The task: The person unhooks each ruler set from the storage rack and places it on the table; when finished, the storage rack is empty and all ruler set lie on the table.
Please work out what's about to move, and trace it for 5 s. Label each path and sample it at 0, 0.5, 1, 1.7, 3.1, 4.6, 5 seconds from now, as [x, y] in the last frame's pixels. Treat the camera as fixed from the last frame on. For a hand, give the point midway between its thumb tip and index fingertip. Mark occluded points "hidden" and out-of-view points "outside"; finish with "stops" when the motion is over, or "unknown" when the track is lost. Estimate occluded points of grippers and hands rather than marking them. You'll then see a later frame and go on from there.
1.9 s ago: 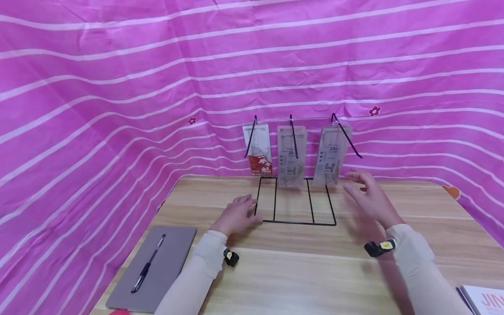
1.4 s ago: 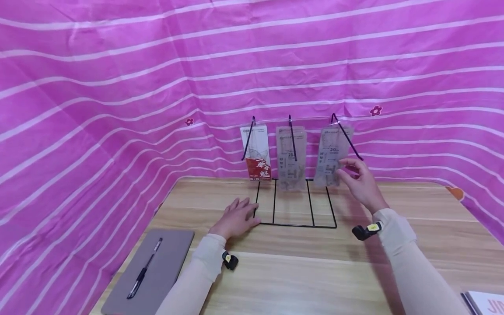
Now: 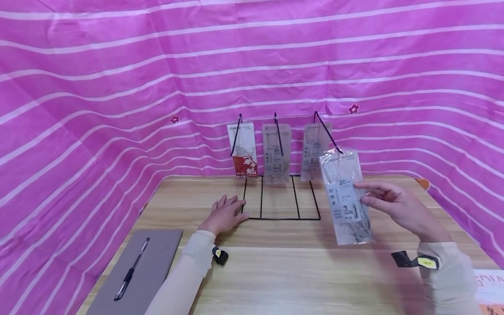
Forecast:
clear pink ruler set: [346, 197] [377, 201] [383, 202] [378, 200] [373, 216] stops
clear pink ruler set: [314, 151] [314, 151] [314, 151] [314, 151] [314, 151] [328, 171] [344, 196]
right hand: [359, 193] [387, 192] [385, 191] [383, 196] [344, 178] [338, 172] [360, 197]

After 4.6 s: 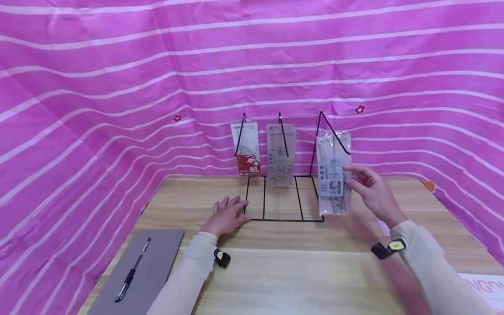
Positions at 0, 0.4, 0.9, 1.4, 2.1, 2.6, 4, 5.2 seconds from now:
clear pink ruler set: [334, 173] [351, 201] [364, 207] [349, 201] [345, 201] [338, 200] stops
clear pink ruler set: [280, 155] [280, 155] [280, 155] [280, 155] [280, 155] [280, 155] [291, 182] [378, 276]
right hand: [344, 174] [367, 200] [372, 199] [353, 196] [350, 195] [322, 184] [296, 179] [378, 261]

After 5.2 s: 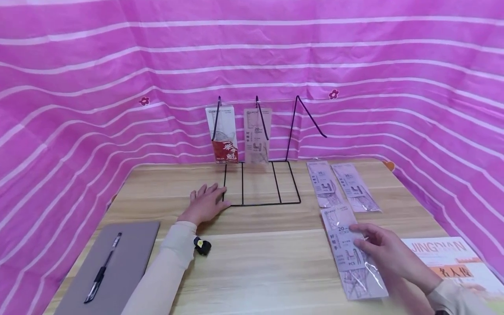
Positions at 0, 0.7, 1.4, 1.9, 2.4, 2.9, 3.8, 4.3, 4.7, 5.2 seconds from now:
clear pink ruler set: [257, 136] [257, 136] [257, 136] [257, 136] [258, 137] [263, 155] [297, 213] [315, 251] [313, 248] [313, 248]
right hand: [350, 237] [347, 236] [301, 181] [270, 149] [259, 138] [269, 151] [301, 200] [314, 232] [311, 234] [311, 213]

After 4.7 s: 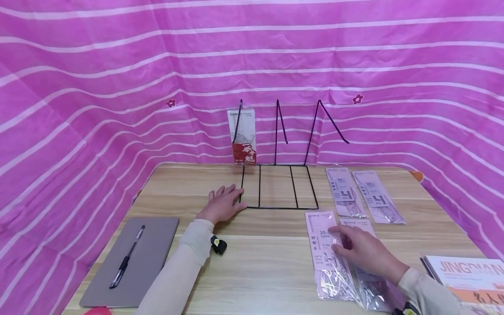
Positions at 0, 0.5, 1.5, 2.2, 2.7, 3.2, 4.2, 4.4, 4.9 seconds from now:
red and white ruler set: [243, 137] [243, 137] [243, 137] [243, 137] [243, 137] [245, 138] [248, 143] [247, 152] [240, 184]
right hand: [328, 241] [329, 219] [307, 196] stops

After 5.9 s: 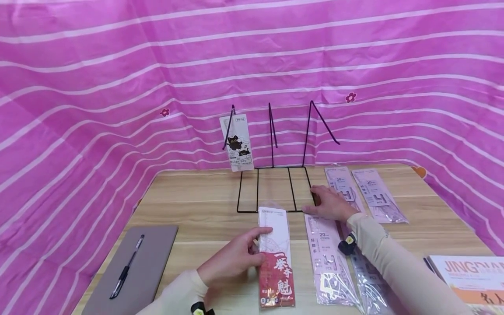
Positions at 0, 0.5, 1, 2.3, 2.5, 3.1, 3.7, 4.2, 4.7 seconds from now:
white cartoon cat ruler set: [237, 143] [237, 143] [237, 143] [237, 143] [223, 138] [223, 145] [207, 179] [229, 242] [240, 260]
left hand: [267, 246] [273, 247] [271, 245] [234, 158] [235, 154] [232, 154] [223, 192] [233, 233] [241, 249]

